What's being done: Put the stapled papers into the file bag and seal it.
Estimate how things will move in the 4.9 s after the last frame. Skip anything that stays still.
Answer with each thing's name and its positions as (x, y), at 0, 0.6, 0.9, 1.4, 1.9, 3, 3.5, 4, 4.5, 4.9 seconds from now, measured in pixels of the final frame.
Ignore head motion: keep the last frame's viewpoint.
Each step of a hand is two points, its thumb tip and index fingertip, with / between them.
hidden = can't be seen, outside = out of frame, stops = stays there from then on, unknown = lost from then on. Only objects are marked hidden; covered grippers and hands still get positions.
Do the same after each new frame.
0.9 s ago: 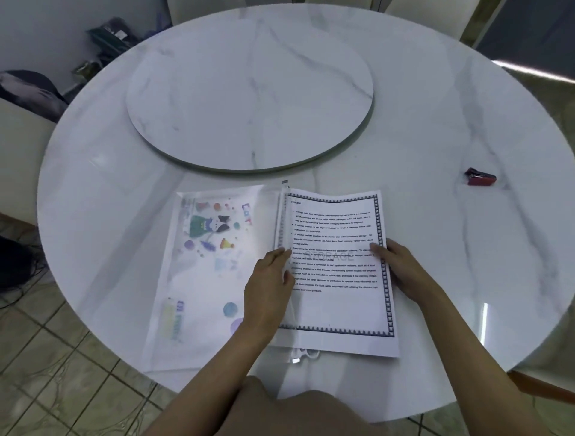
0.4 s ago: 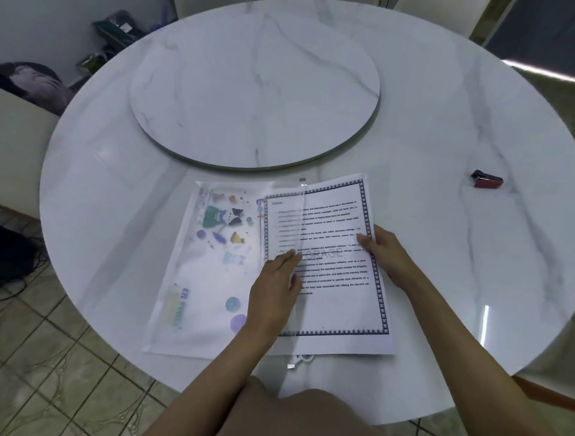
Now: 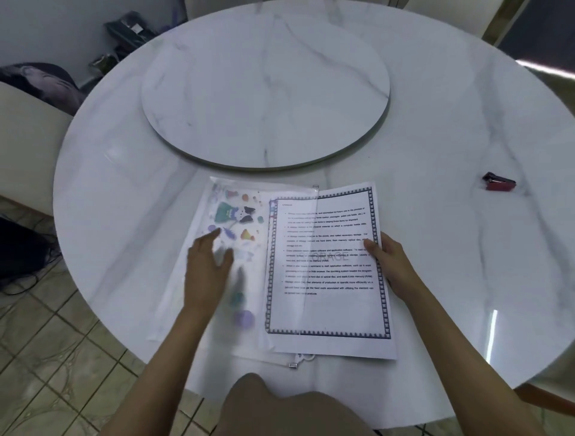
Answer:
stapled printed papers: (326, 268) (292, 259) (270, 250) (265, 241) (259, 257) (259, 257) (259, 257) (272, 262) (294, 249) (294, 248)
clear cartoon-print zip file bag: (250, 268) (258, 262) (265, 251) (269, 240) (262, 260) (260, 256) (259, 260) (272, 265) (292, 252) (292, 252)
left hand: (228, 251)/(217, 230) (188, 249)/(195, 246) (192, 246)/(192, 236) (211, 245)/(209, 238) (219, 260)/(210, 232) (318, 322)/(319, 323) (319, 312)/(310, 321) (325, 328)/(319, 334) (325, 331)/(323, 332) (352, 328)/(346, 324)
right hand: (364, 238)/(357, 230) (331, 231)/(326, 223) (318, 226)/(312, 214) (319, 222)/(308, 217) (349, 302)/(342, 292) (327, 318)/(323, 335) (325, 286)/(329, 305) (344, 231)/(350, 239) (374, 199)/(380, 206) (349, 247)/(342, 238)

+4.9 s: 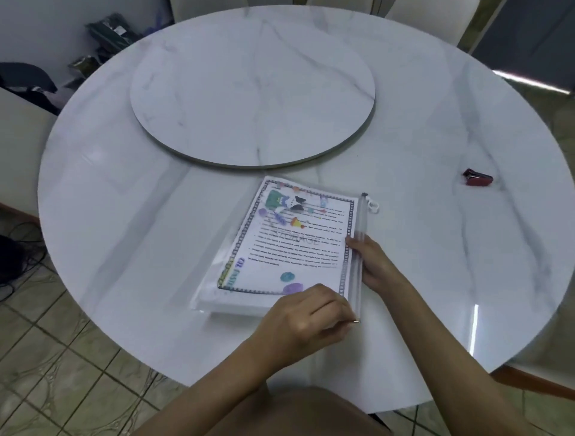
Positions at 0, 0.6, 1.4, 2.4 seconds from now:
stapled printed papers: (291, 241) (337, 250) (356, 252) (356, 252)
clear cartoon-print zip file bag: (289, 245) (339, 252) (355, 255) (355, 255)
small red stapler: (477, 178) (477, 178) (481, 178) (440, 197)
left hand: (351, 313)/(345, 310) (280, 252)/(268, 244) (295, 268)/(281, 252) (299, 274)/(287, 254)
right hand: (343, 240)/(336, 233) (379, 226)/(374, 219) (481, 189)/(476, 173) (429, 204)/(434, 191)

